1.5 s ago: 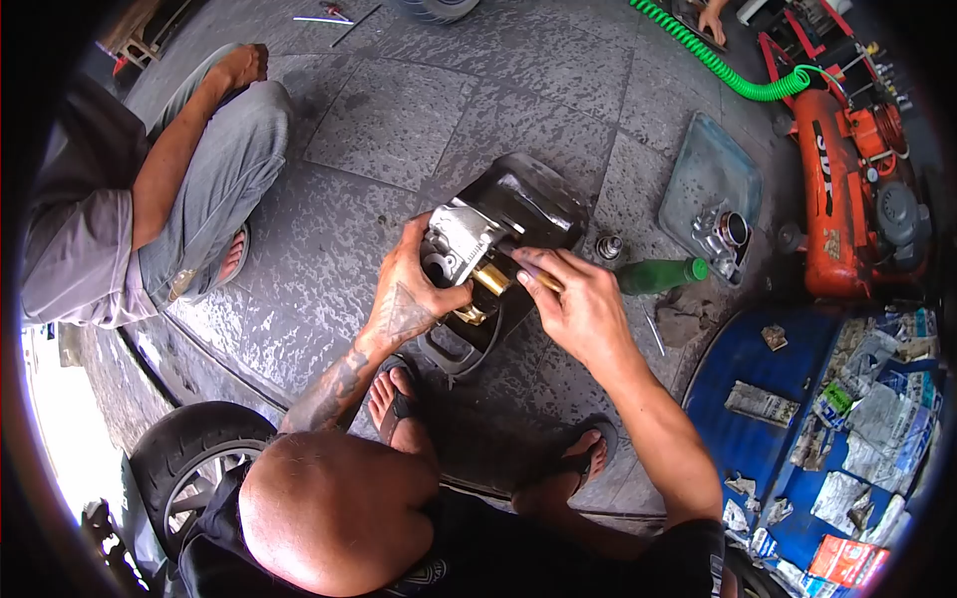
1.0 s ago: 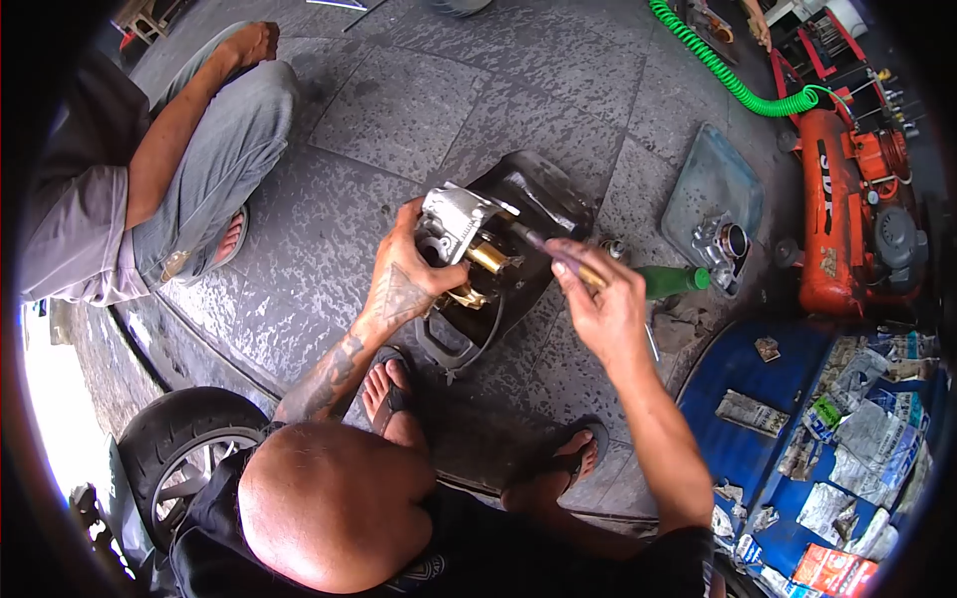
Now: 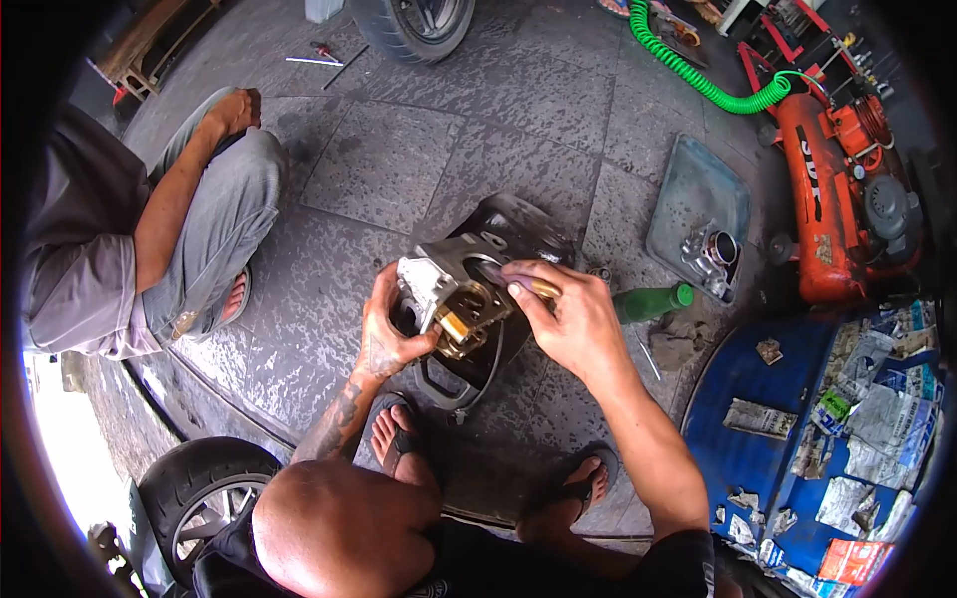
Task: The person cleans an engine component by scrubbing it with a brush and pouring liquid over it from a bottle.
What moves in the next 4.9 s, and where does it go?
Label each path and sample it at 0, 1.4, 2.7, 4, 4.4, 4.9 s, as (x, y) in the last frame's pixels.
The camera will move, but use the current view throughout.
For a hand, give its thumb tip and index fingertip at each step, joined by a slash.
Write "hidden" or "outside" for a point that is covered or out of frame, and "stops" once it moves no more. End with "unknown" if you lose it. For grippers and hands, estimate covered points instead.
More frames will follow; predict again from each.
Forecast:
metal engine cylinder head: (452, 293) (452, 291) (450, 286) (436, 301) (433, 293) (426, 279)
paintbrush with purple and yellow handle: (517, 280) (521, 269) (526, 333) (485, 307) (512, 306) (522, 293)
left hand: (435, 324)/(409, 258) (443, 318)/(414, 254) (434, 300)/(415, 243) (407, 298)/(407, 268) (410, 312)/(399, 257) (402, 294)/(387, 252)
right hand: (519, 287)/(514, 268) (524, 270)/(520, 264) (532, 351)/(523, 327) (498, 322)/(491, 306) (516, 311)/(511, 299) (522, 291)/(521, 285)

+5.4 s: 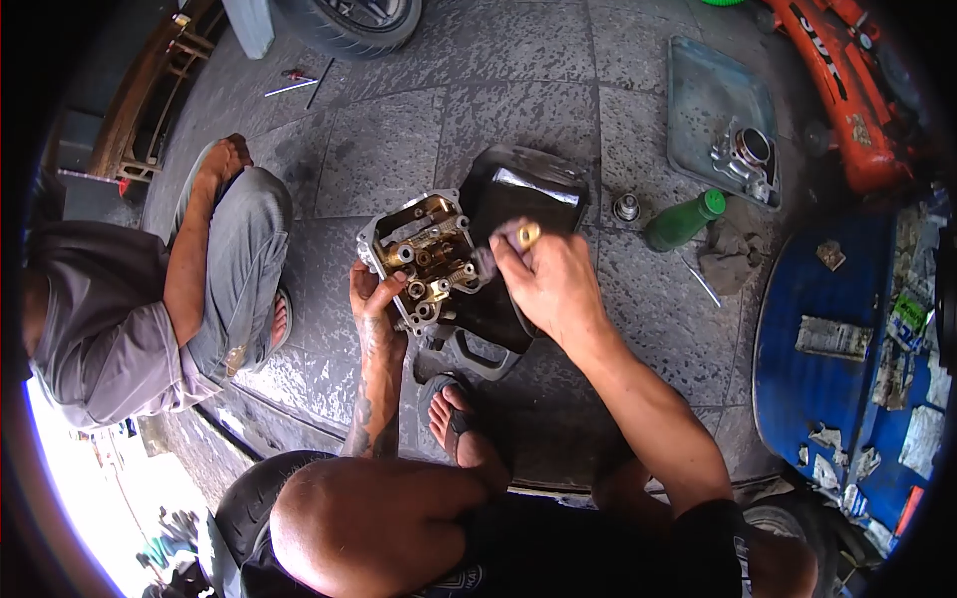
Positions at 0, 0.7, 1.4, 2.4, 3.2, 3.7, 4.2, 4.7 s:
metal engine cylinder head: (422, 259) (421, 255) (416, 258) (394, 268) (398, 258) stops
paintbrush with purple and yellow handle: (504, 247) (503, 243) (574, 240) (559, 228) (516, 266) (532, 253) (507, 289) (491, 284)
left hand: (396, 276)/(382, 247) (395, 273)/(400, 241) (377, 281)/(392, 249) (361, 296)/(372, 262) (359, 278)/(382, 250) (357, 279)/(378, 253) (367, 264)/(387, 244) (363, 265)/(387, 249)
right hand: (503, 243)/(510, 247) (500, 242)/(512, 249) (592, 228)/(578, 233) (570, 217)/(562, 218) (527, 264)/(519, 259) (526, 254)/(530, 256) (509, 289)/(508, 282) (489, 290)/(488, 278)

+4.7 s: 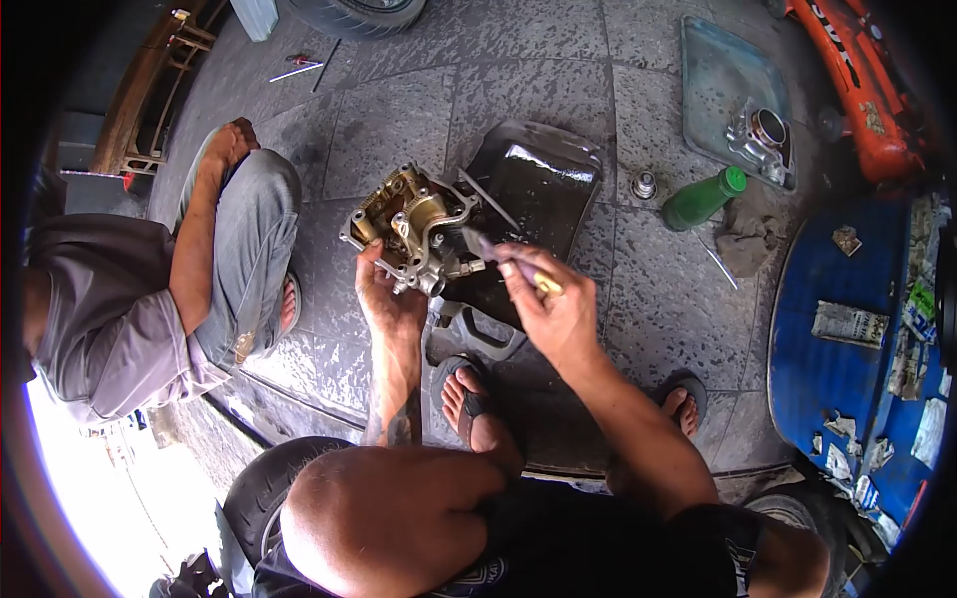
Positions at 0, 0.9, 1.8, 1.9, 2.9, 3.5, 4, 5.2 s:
metal engine cylinder head: (410, 229) (411, 227) (420, 230) (417, 227) (422, 215) (429, 209) (433, 193) (436, 204)
paintbrush with purple and yellow handle: (510, 260) (539, 247) (547, 225) (528, 253) (529, 246) (556, 257) (532, 261) (548, 244)
left hand: (375, 243)/(400, 227) (375, 241)/(395, 222) (385, 250)/(400, 230) (383, 247)/(397, 227) (393, 229)/(408, 218) (397, 227)/(413, 215) (407, 200)/(415, 191) (407, 213)/(425, 201)
right hand: (508, 266)/(507, 254) (544, 250)/(541, 240) (545, 226)/(544, 219) (528, 253)/(527, 248) (527, 244)/(526, 236) (559, 252)/(555, 247) (545, 262)/(535, 249) (549, 245)/(544, 235)

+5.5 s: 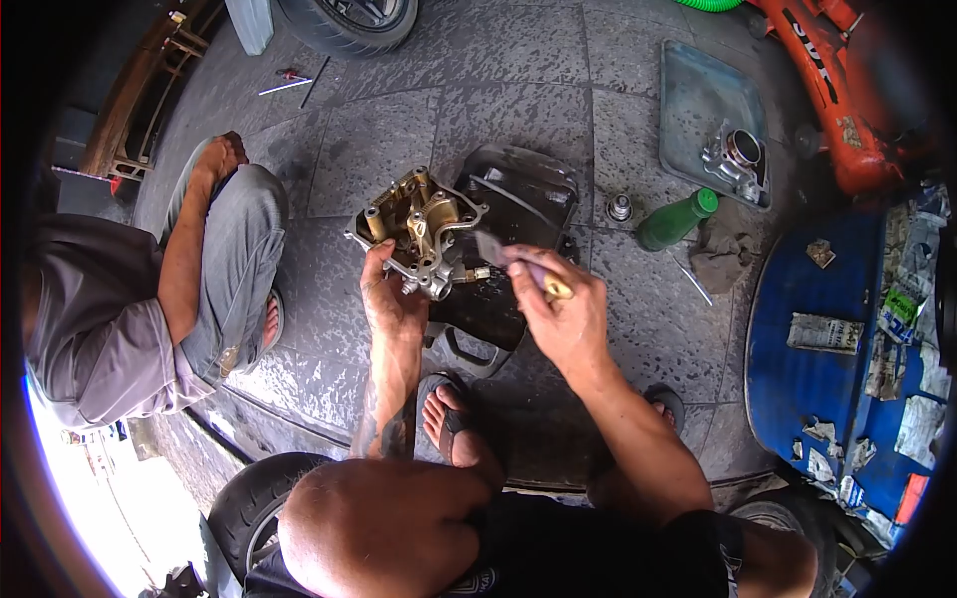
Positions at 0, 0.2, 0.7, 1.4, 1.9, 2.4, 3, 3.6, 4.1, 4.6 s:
metal engine cylinder head: (419, 232) (415, 232) (412, 236) (414, 239) (408, 237) (396, 244) (385, 262) (398, 282) (396, 292) (395, 292)
paintbrush with purple and yellow handle: (522, 265) (519, 268) (535, 259) (538, 262) (531, 282) (535, 296) (525, 209) (509, 207) (527, 205) (542, 216)
left hand: (388, 239)/(406, 224) (386, 242)/(404, 230) (381, 249)/(397, 234) (384, 252)/(397, 237) (377, 264)/(390, 232) (367, 286)/(371, 250) (356, 304)/(339, 262) (353, 324)/(337, 283) (356, 380)/(338, 332) (361, 430)/(338, 373)
right hand: (516, 269)/(515, 257) (513, 270)/(511, 260) (540, 253)/(532, 248) (541, 265)/(537, 256) (537, 277)/(532, 262) (533, 284)/(532, 286) (522, 196)/(521, 202) (515, 189)/(508, 201) (538, 189)/(527, 200) (562, 193)/(548, 207)

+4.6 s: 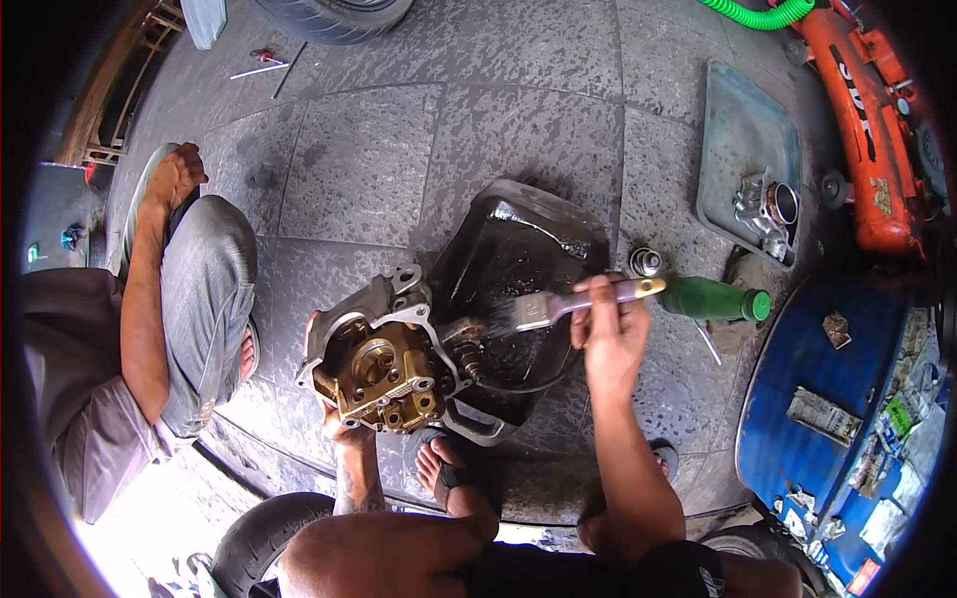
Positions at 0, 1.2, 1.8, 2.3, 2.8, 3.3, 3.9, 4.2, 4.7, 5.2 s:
metal engine cylinder head: (386, 356) (397, 355) (446, 371) (476, 394) (506, 436) (499, 473) (449, 431) (447, 406) (467, 401) (468, 400)
paintbrush with purple and yellow handle: (573, 302) (553, 290) (570, 323) (593, 323) (583, 314) (595, 276) (615, 286) (552, 287) (572, 275) (556, 269)
left hand: (364, 516)/(329, 447) (354, 457)/(330, 371) (340, 430)/(386, 302) (463, 408)/(436, 327) (445, 440)/(444, 409) (465, 509)/(437, 462) (419, 455)/(398, 430) (418, 447)/(429, 414) (423, 455)/(447, 410) (418, 454)/(445, 412)
right hand: (601, 277)/(580, 288) (581, 259)/(562, 276) (591, 319)/(562, 300) (615, 320)/(587, 303) (617, 312)/(587, 295) (606, 264)/(591, 269) (612, 279)/(600, 277) (539, 291)/(541, 290) (563, 263)/(547, 268) (547, 256)/(544, 260)

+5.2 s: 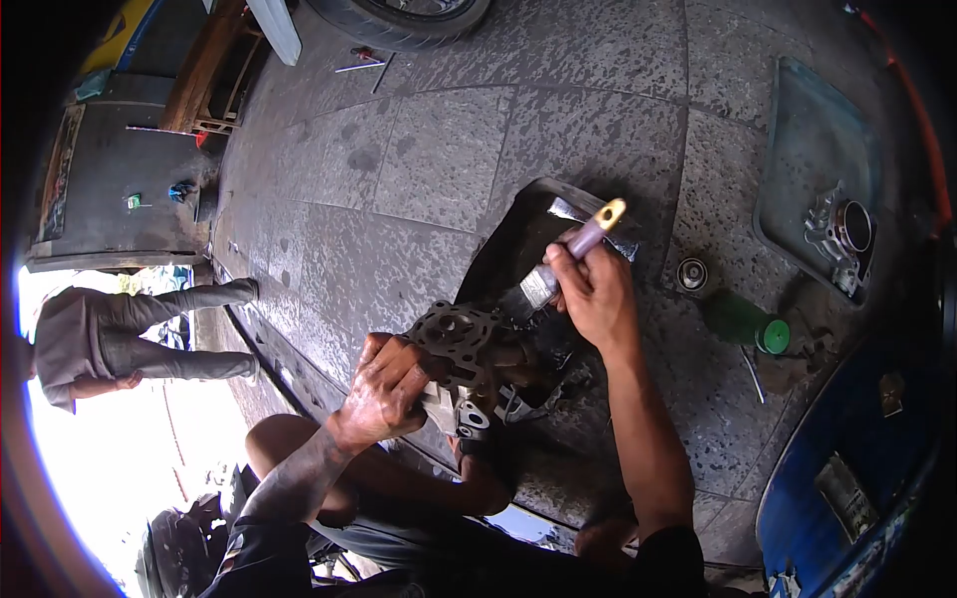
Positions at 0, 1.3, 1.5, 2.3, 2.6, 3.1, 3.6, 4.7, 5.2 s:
paintbrush with purple and yellow handle: (562, 262) (512, 269) (539, 259) (538, 266) (537, 261) (504, 268) (547, 267) (541, 277) (562, 298)
left hand: (415, 398)/(439, 366) (429, 387)/(449, 371) (426, 393)/(445, 382) (438, 382)/(448, 376) (441, 386)/(445, 384) (445, 394)/(454, 389) (439, 384)/(450, 380) (446, 380)/(456, 379) (447, 377)/(456, 373)
right hand: (551, 248)/(555, 252) (498, 269)/(501, 270) (515, 255)/(522, 259) (524, 260)/(529, 258) (526, 251)/(533, 254) (492, 263)/(502, 261) (540, 263)/(541, 266) (520, 275)/(532, 274) (549, 297)/(545, 295)

